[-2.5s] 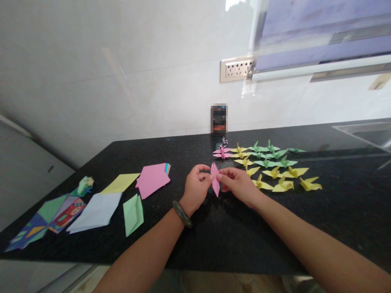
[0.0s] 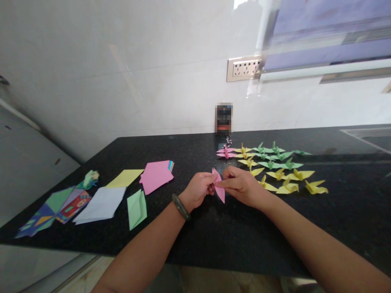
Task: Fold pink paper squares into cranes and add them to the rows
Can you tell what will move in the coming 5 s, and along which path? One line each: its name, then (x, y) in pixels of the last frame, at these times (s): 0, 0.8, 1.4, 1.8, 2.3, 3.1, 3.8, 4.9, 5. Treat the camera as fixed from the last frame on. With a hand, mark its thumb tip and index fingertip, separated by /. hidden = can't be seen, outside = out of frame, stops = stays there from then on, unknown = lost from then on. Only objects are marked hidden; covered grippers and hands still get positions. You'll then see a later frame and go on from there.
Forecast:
pink paper crane: (218, 185) (220, 180) (220, 177) (223, 176) (220, 171) (222, 173) (222, 173) (220, 173) (219, 175)
left hand: (220, 173)/(217, 185) (219, 172)/(220, 186) (222, 173)/(221, 187) (222, 176)/(221, 187) (220, 173)/(219, 179) (221, 175)/(221, 178) (220, 177)/(221, 175) (224, 178)/(224, 176) (223, 179)/(224, 177)
right hand: (222, 186)/(215, 187) (218, 181)/(224, 181) (220, 178)/(225, 181) (222, 175)/(224, 181) (223, 174)/(221, 175) (221, 178)/(224, 179) (224, 176)/(226, 180) (225, 175)/(222, 180) (225, 176)/(221, 180)

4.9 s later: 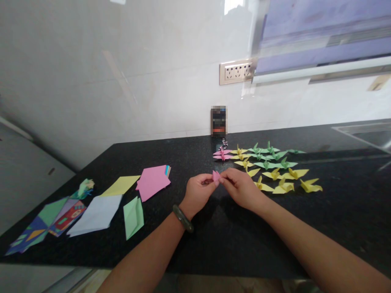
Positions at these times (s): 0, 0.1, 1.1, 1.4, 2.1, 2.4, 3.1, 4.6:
pink paper crane: (216, 177) (215, 179) (216, 177) (221, 184) (216, 177) (218, 179) (215, 179) (213, 177)
left hand: (220, 181)/(221, 179) (220, 182)/(221, 180) (221, 184)/(219, 191) (225, 192)/(223, 198) (221, 183)/(218, 190) (221, 186)/(218, 192) (219, 184)/(219, 186) (219, 178)/(223, 177)
right hand: (221, 179)/(218, 183) (221, 179)/(218, 184) (218, 182)/(218, 182) (216, 186)/(224, 187) (219, 179)/(220, 176) (219, 182)/(219, 183) (223, 186)/(215, 188) (220, 179)/(216, 179)

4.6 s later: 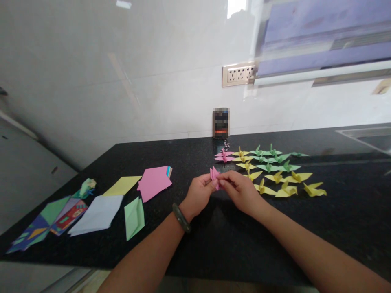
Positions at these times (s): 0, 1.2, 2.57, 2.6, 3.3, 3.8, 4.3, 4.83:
pink paper crane: (215, 178) (218, 181) (218, 179) (218, 179) (219, 181) (219, 184) (219, 186) (218, 189)
left hand: (221, 180)/(225, 179) (223, 184)/(223, 183) (223, 181)/(224, 177) (223, 181)/(223, 178) (222, 181)/(222, 191) (218, 177)/(221, 179) (221, 180)/(220, 180) (219, 178)/(219, 185)
right hand: (222, 181)/(217, 181) (227, 184)/(222, 189) (221, 181)/(222, 182) (221, 181)/(222, 182) (220, 182)/(224, 186) (222, 184)/(224, 187) (220, 182)/(223, 186) (221, 181)/(221, 182)

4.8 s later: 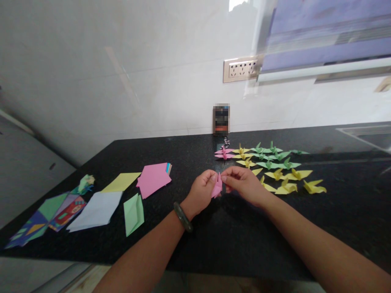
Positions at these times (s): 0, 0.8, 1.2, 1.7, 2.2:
left hand: (219, 175)/(219, 182) (220, 178)/(219, 187) (222, 181)/(221, 190) (225, 180)/(222, 182) (222, 178)/(221, 181)
right hand: (221, 178)/(221, 179) (223, 182)/(220, 176) (225, 188)/(226, 187) (224, 179)/(224, 182) (224, 180)/(221, 184)

